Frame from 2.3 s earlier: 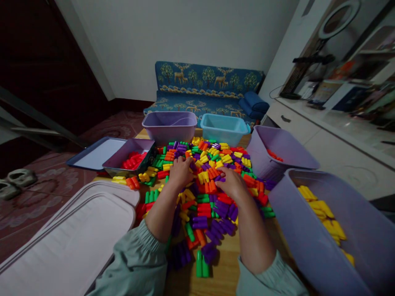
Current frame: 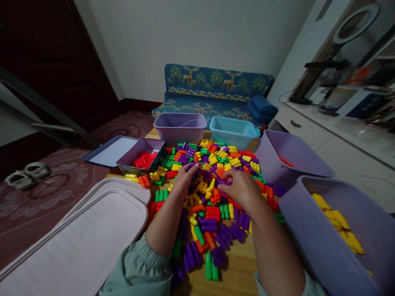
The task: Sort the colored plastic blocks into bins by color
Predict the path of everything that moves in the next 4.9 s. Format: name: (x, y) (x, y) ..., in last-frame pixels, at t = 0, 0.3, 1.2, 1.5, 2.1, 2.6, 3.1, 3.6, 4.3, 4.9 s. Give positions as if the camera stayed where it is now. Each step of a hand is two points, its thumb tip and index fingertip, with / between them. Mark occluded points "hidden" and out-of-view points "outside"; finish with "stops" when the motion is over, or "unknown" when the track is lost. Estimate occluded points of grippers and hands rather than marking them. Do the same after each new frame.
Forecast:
bunch of purple blocks: (193, 169) (201, 169) (204, 167) (209, 168) (192, 175) (202, 172) (212, 169) (210, 170) (206, 167) (210, 160)
left hand: (200, 164)/(199, 164) (198, 160)/(206, 162) (206, 165)/(208, 158) (211, 166)/(214, 161) (187, 157)/(195, 159) (199, 159)/(205, 160) (214, 173)/(213, 161) (211, 169)/(207, 165) (208, 169)/(204, 165) (211, 163)/(211, 156)
right hand: (221, 186)/(222, 180) (206, 167)/(207, 164) (205, 176)/(203, 162) (212, 167)/(210, 162) (196, 176)/(193, 166) (198, 176)/(198, 165) (214, 164)/(213, 166) (215, 166)/(210, 162) (211, 163)/(209, 159) (209, 160)/(208, 155)

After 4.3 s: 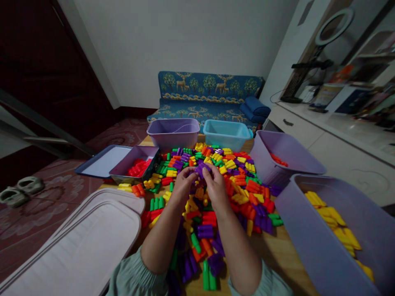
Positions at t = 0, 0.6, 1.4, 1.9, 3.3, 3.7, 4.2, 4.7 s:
left hand: (201, 174)/(198, 170) (205, 167)/(205, 160) (178, 127)/(179, 126) (196, 185)/(198, 181) (203, 178)/(203, 173) (197, 173)/(200, 176) (198, 174)/(199, 186) (199, 176)/(199, 173)
right hand: (204, 167)/(203, 163) (203, 164)/(202, 159) (199, 123)/(189, 128) (214, 182)/(213, 178) (207, 176)/(206, 178) (199, 181)/(203, 176) (196, 185)/(199, 178) (195, 188)/(197, 174)

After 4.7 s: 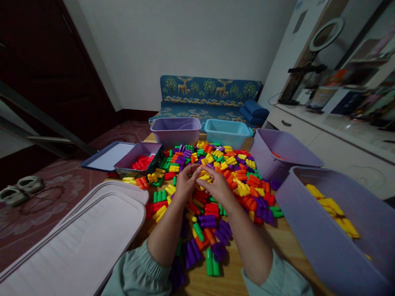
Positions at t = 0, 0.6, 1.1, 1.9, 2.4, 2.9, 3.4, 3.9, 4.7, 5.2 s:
bunch of yellow blocks: (204, 177) (217, 171) (290, 167) hidden hidden hidden hidden hidden hidden hidden
bunch of orange blocks: hidden hidden hidden hidden hidden hidden (213, 187) (208, 187) (204, 176) (213, 173)
left hand: (201, 169)/(201, 167) (210, 176)/(213, 168) (227, 175)/(227, 163) (229, 178)/(231, 174) (204, 191)/(200, 174) (207, 191)/(207, 171) (201, 191)/(197, 187) (201, 193)/(203, 182) (206, 174)/(200, 173) (203, 174)/(202, 175)
right hand: (197, 180)/(199, 168) (220, 165)/(222, 167) (290, 164)/(291, 162) (308, 155)/(289, 152) (238, 199)/(231, 182) (217, 185)/(215, 172) (222, 195)/(216, 182) (212, 193)/(211, 177) (206, 174)/(204, 175) (208, 173)/(212, 171)

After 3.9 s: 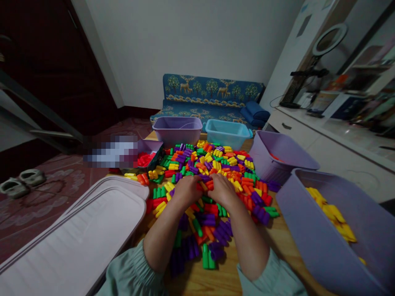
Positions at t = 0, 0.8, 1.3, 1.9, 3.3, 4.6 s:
bunch of orange blocks: (207, 186) (203, 174) (212, 172) (214, 188) (227, 177) (213, 168)
left hand: (200, 191)/(202, 180) (205, 172)/(199, 171) (203, 172)/(202, 174) (207, 193)/(211, 184) (216, 200)/(221, 192) (207, 171)/(203, 168)
right hand: (211, 191)/(210, 176) (205, 172)/(204, 174) (208, 172)/(211, 170) (213, 195)/(212, 192) (224, 181)/(225, 177) (214, 167)/(216, 165)

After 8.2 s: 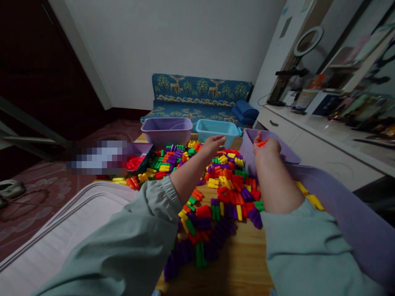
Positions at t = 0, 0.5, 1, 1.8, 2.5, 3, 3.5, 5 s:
bunch of yellow blocks: hidden hidden (211, 182) (207, 184) (200, 176) hidden hidden (189, 173)
left hand: (226, 138)/(226, 138) (197, 183)/(201, 173) (187, 185)/(188, 180) (191, 191)/(190, 181) (188, 169)/(186, 169) (184, 171)/(185, 172) (184, 173)/(184, 173) (194, 175)/(193, 169)
right hand: (265, 139)/(270, 136) (209, 173)/(209, 171) (215, 186)/(212, 178) (205, 187)/(209, 180) (197, 181)/(198, 171) (176, 208)/(179, 195) (206, 192)/(203, 188) (195, 180)/(195, 171)

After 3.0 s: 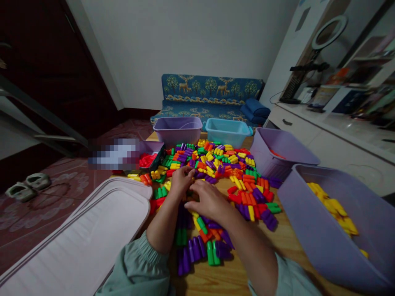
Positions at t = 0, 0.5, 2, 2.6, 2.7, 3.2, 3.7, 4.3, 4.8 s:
bunch of yellow blocks: hidden hidden (200, 172) (201, 176) (201, 176) (201, 177) (206, 176) (209, 172) (201, 182)
left hand: (194, 170)/(195, 170) (194, 171)/(194, 171) (205, 173)/(204, 168) (207, 171)/(208, 169) (206, 170)/(207, 168) (199, 165)/(208, 170) (203, 167)/(211, 170) (198, 165)/(208, 169) (193, 162)/(207, 164)
right hand: (187, 205)/(190, 193) (216, 191)/(213, 188) (205, 179)/(205, 169) (206, 180)/(206, 170) (206, 180)/(206, 170) (206, 180)/(209, 174) (213, 176)/(213, 174) (215, 170)/(215, 169) (205, 186)/(202, 183)

